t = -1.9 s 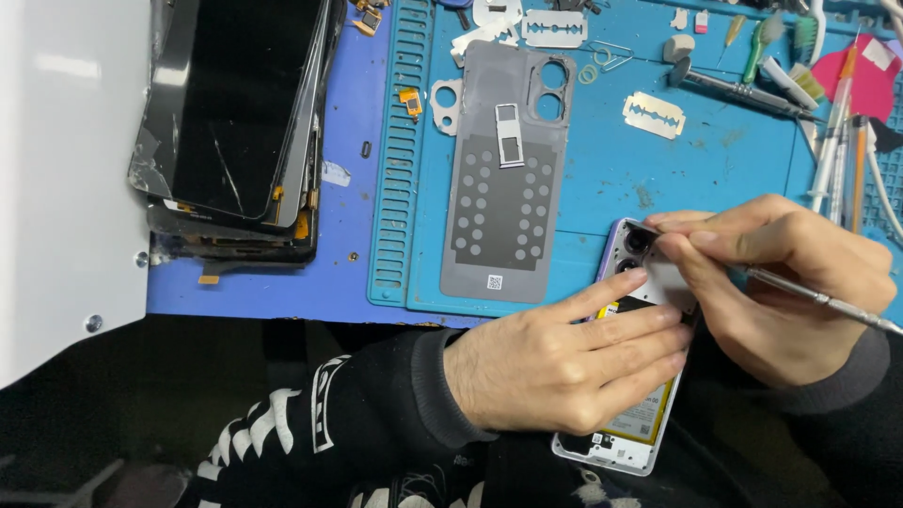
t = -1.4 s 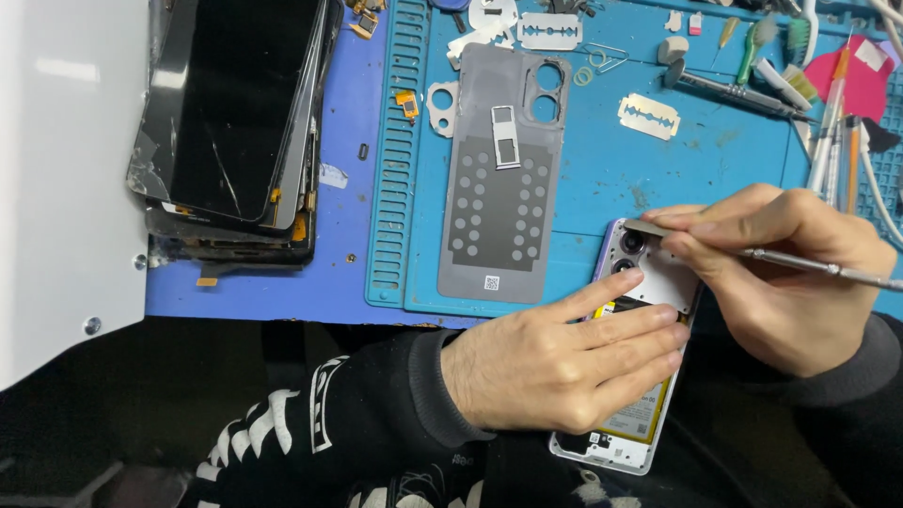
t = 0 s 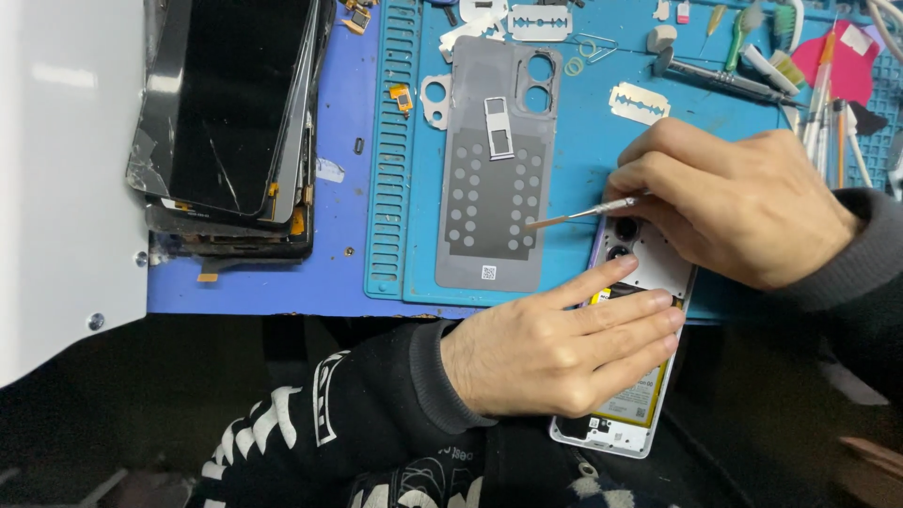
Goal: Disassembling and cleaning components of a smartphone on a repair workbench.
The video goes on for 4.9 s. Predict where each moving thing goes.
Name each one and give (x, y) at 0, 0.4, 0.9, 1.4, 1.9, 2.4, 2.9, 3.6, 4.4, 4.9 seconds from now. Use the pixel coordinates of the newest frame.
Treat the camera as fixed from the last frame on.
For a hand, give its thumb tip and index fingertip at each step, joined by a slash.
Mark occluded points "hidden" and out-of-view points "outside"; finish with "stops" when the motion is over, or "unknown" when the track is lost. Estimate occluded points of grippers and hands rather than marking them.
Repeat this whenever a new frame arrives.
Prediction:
opened lavender smartphone: (626, 333) (625, 334) (645, 331) (710, 393) (713, 303) (704, 301) (702, 296) (696, 301) (688, 304) (686, 303)
metal pry spatula: (635, 200) (827, 154) (875, 317) (883, 372) (808, 420) (876, 376) outside (879, 369) (875, 361) (898, 351)
left hand: (630, 360)/(670, 337) (629, 359)/(666, 339) (649, 390)/(697, 363) (699, 469)/(758, 462) (714, 356)/(757, 328) (688, 346)/(729, 323) (693, 339)/(728, 320) (685, 341)/(722, 324) (682, 344)/(713, 328) (680, 343)/(712, 326)
right hand: (633, 215)/(625, 189) (779, 181)/(792, 191) (807, 332)/(801, 315) (794, 351)/(793, 305) (787, 344)/(808, 313) outside (877, 291)/(892, 289) (782, 320)/(792, 312) (779, 321)/(780, 324) (828, 304)/(835, 304)

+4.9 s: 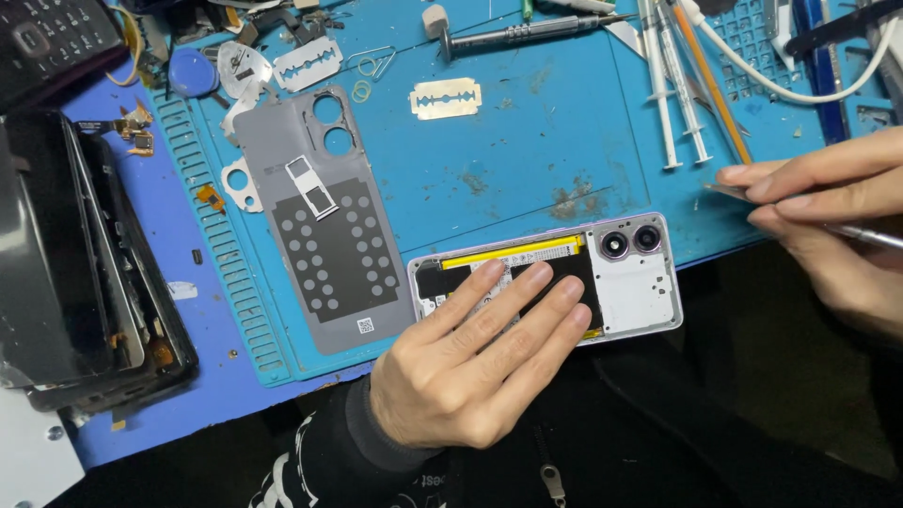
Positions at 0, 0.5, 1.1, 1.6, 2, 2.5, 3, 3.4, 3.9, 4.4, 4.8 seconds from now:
opened lavender smartphone: (546, 288) (548, 290) (548, 291) (548, 287) (552, 288) (551, 290) (549, 289) (547, 288) (544, 289) (557, 304) (556, 304)
metal pry spatula: (854, 233) (776, 232) (678, 230) (726, 213) (769, 198) (826, 177) (808, 185) (805, 185) (807, 190) (753, 258) (707, 260)
left hand: (552, 333)/(577, 305) (554, 334)/(579, 306) (555, 335)/(581, 307) (554, 333)/(579, 306) (551, 337)/(581, 306) (553, 339)/(581, 308) (555, 337)/(582, 307) (551, 337)/(578, 307) (551, 337)/(578, 307) (560, 347)/(583, 321) (557, 350)/(586, 321)
right hand: (763, 201)/(767, 200) (833, 181)/(773, 193) (672, 218)/(661, 199) unknown

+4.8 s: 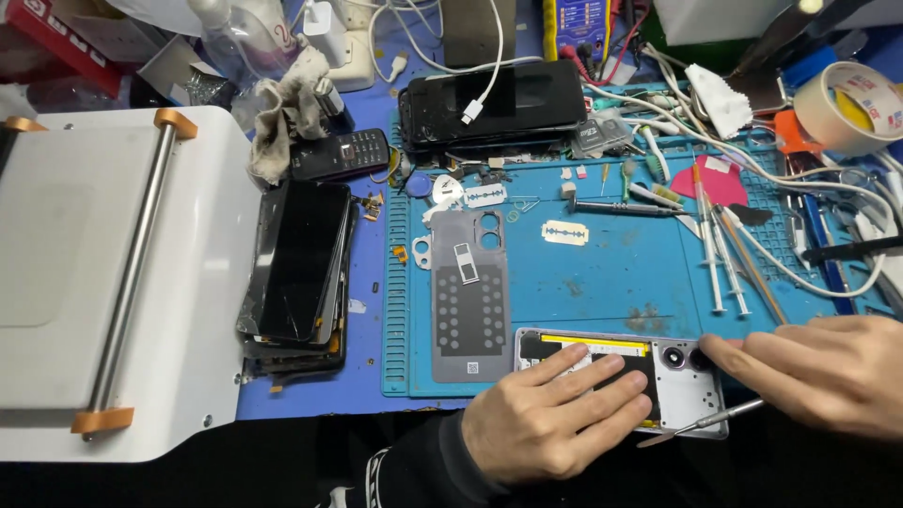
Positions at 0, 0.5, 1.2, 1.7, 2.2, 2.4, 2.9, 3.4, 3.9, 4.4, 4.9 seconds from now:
opened lavender smartphone: (618, 382) (617, 381) (622, 372) (624, 369) stops
metal pry spatula: (748, 405) (747, 401) (740, 320) (759, 307) stops
orange pencil-like stick: (753, 271) (753, 271) (753, 271) (780, 244) (784, 245) (787, 253) stops
left hand: (616, 419)/(640, 398) (616, 417)/(639, 396) (618, 409)/(644, 387) (622, 406)/(646, 384) (626, 407)/(651, 386) (622, 404)/(654, 382) (629, 402)/(660, 382) stops
right hand: (775, 392)/(710, 340) (759, 376)/(721, 331) (755, 342)/(753, 309) (846, 297)/(863, 280) (835, 292)/(844, 276) outside outside (762, 257)/(779, 242) outside outside (902, 240)/outside

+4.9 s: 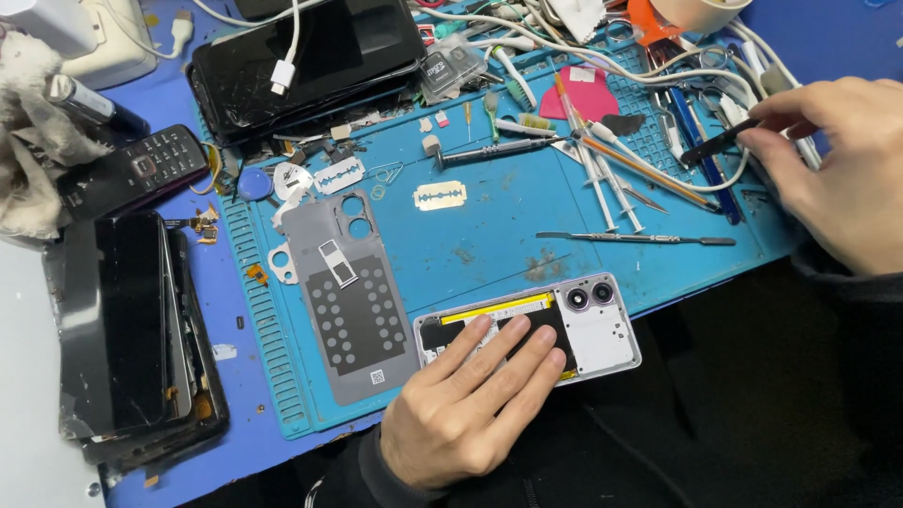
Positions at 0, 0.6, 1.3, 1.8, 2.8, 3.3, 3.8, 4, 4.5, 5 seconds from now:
opened lavender smartphone: (526, 341) (527, 341) (530, 346) (528, 350) (522, 347) (526, 362) (520, 362) (523, 360) stops
black curved tweezers: (741, 130) (741, 130) (741, 130) (741, 130) (735, 128) (791, 116) (728, 264) (705, 284) (677, 274) (680, 280)
left hand: (532, 380)/(556, 350) (532, 380)/(556, 350) (533, 391)/(553, 362) (532, 390)/(551, 361) (528, 387)/(552, 357) (531, 408)/(548, 376) (525, 405)/(546, 374) (531, 398)/(550, 368) (535, 390)/(554, 363) (535, 389)/(554, 362)
right hand: (748, 137)/(764, 125) (775, 143)/(789, 133) (711, 169)/(729, 153) (707, 174)/(724, 154) (756, 151)/(757, 123) (764, 152)/(765, 133) (715, 264)/(719, 251) (702, 294)/(690, 258) (675, 295)/(656, 270) (664, 298)/(644, 278)

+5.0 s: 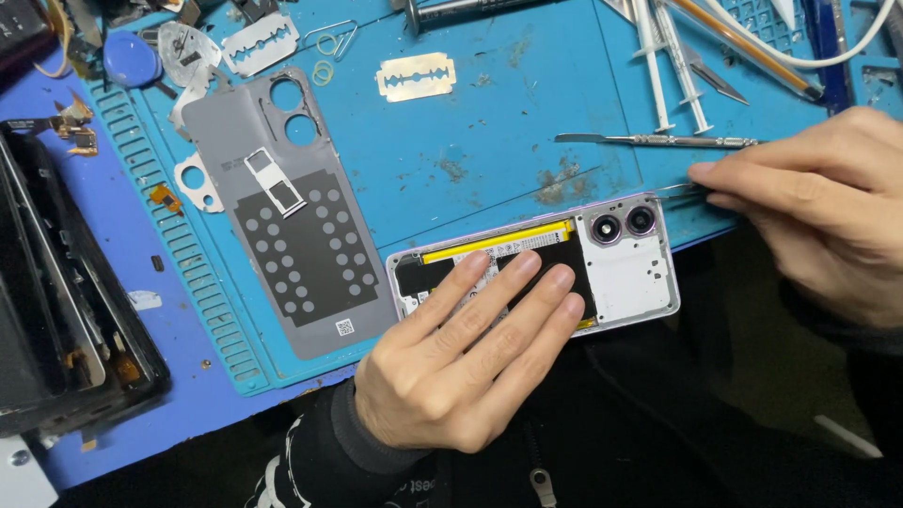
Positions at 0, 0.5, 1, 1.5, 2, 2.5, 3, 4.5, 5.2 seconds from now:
metal pry spatula: (687, 141) (687, 141) (687, 141) (687, 141) (687, 141) (687, 141) (687, 141) hidden (824, 183)
black curved tweezers: (776, 188) (772, 191) (769, 214) (762, 218) (826, 166) (832, 207) (858, 128) (815, 40) (815, 40)
right hand: (714, 199)/(700, 173) (727, 210)/(690, 187) (762, 233)/(687, 201) (736, 231)/(686, 201) (787, 186)/(774, 159) (784, 230)/(747, 200) (811, 150)/(781, 119) (850, 176)/(815, 166) (742, 183)/(742, 188)

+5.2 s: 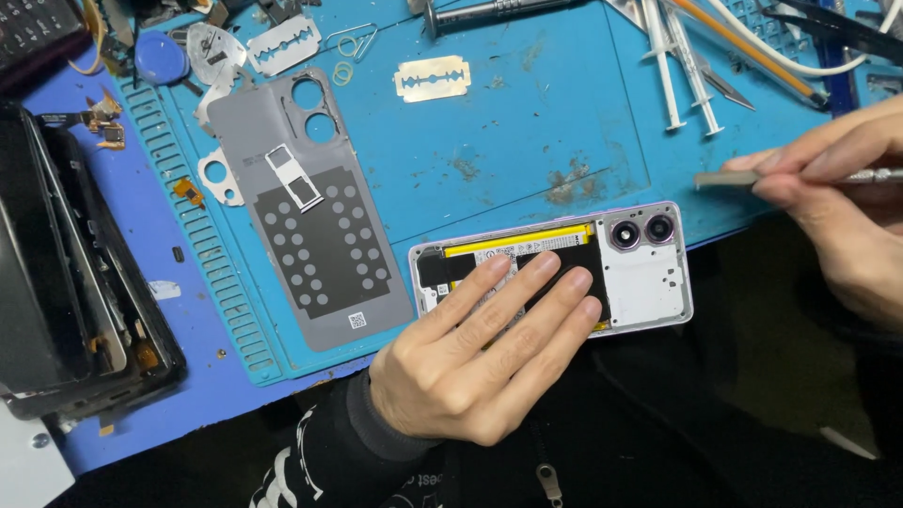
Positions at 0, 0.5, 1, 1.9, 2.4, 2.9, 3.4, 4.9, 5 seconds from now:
metal pry spatula: (854, 176) (831, 244) (837, 235) (795, 225) (802, 164) (789, 157) (786, 151) (765, 143) (771, 139)
right hand: (765, 178)/(764, 183) (725, 221)/(748, 226) (716, 228)/(715, 225) (681, 220)/(699, 212) (701, 185)/(732, 168) (690, 186)/(720, 166) (689, 185)/(721, 158) (678, 181)/(704, 164) (688, 172)/(714, 151)

